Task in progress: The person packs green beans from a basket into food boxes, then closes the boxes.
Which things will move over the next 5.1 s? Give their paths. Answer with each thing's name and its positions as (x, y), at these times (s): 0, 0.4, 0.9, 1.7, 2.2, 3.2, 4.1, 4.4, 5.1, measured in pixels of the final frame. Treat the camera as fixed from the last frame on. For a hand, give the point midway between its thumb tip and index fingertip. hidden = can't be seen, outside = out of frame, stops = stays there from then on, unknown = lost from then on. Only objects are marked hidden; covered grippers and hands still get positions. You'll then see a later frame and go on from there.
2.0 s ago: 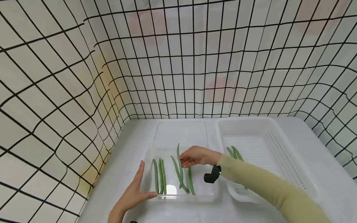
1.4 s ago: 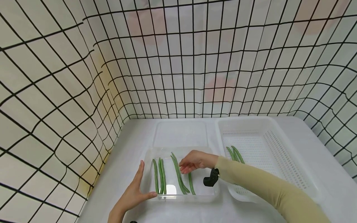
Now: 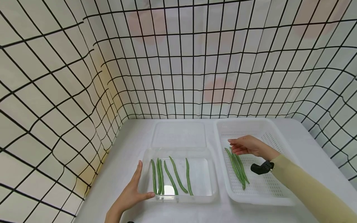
green bean: (241, 165) (241, 165) (241, 165) (241, 165) (243, 161) (208, 150) (176, 169) (177, 172) (174, 177)
right hand: (231, 143) (243, 154) (245, 164) (243, 165) (243, 160) (210, 150) (179, 168) (179, 171) (184, 167)

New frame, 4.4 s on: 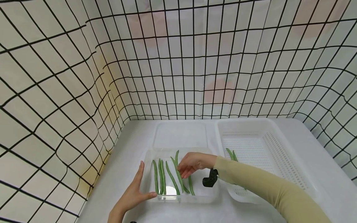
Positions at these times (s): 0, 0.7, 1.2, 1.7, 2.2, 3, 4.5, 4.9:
green bean: (240, 171) (240, 171) (240, 171) (240, 171) (240, 171) (240, 169) (230, 153) (216, 151)
right hand: (181, 171) (186, 167) (206, 147) (232, 150) (245, 161) (240, 166) (230, 149) (217, 147)

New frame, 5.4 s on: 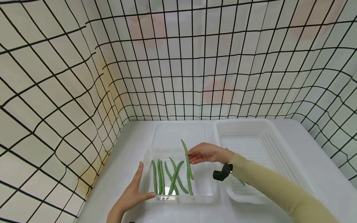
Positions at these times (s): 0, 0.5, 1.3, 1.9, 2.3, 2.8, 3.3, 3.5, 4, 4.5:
green bean: (187, 159) (175, 167) (170, 176) stops
green bean: (242, 181) (242, 181) (242, 181) (242, 181) (242, 181) (242, 181) (230, 164) (231, 165) (233, 156) (221, 143)
right hand: (189, 155) (178, 162) (188, 159) (218, 145) (235, 150) (239, 164) (235, 166) (235, 166) (236, 157) (224, 144)

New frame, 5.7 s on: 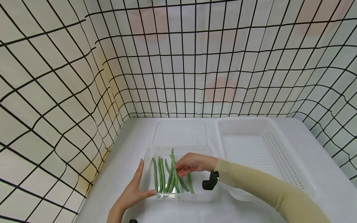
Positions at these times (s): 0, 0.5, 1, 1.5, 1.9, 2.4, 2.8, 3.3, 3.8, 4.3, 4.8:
translucent plastic food box lid: (180, 133) (180, 133) (180, 133) (180, 133) (180, 133) (179, 134) (179, 133) (179, 133) (179, 130) (177, 138) (177, 158)
right hand: (178, 169) (180, 169) (185, 158) (197, 125) (200, 131) (196, 134) (197, 130) (200, 131) (204, 129) (201, 141) (201, 166)

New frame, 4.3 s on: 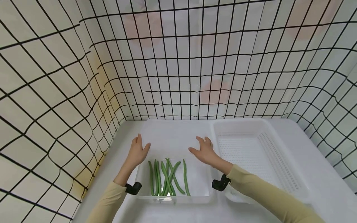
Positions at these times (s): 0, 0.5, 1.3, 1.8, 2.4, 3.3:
translucent plastic food box lid: (172, 140) (172, 160) (175, 169) stops
left hand: (147, 139) (147, 164) (149, 174) (144, 174) (145, 180) (149, 176)
right hand: (196, 142) (197, 167) (202, 176) (207, 176) (208, 180) (209, 180)

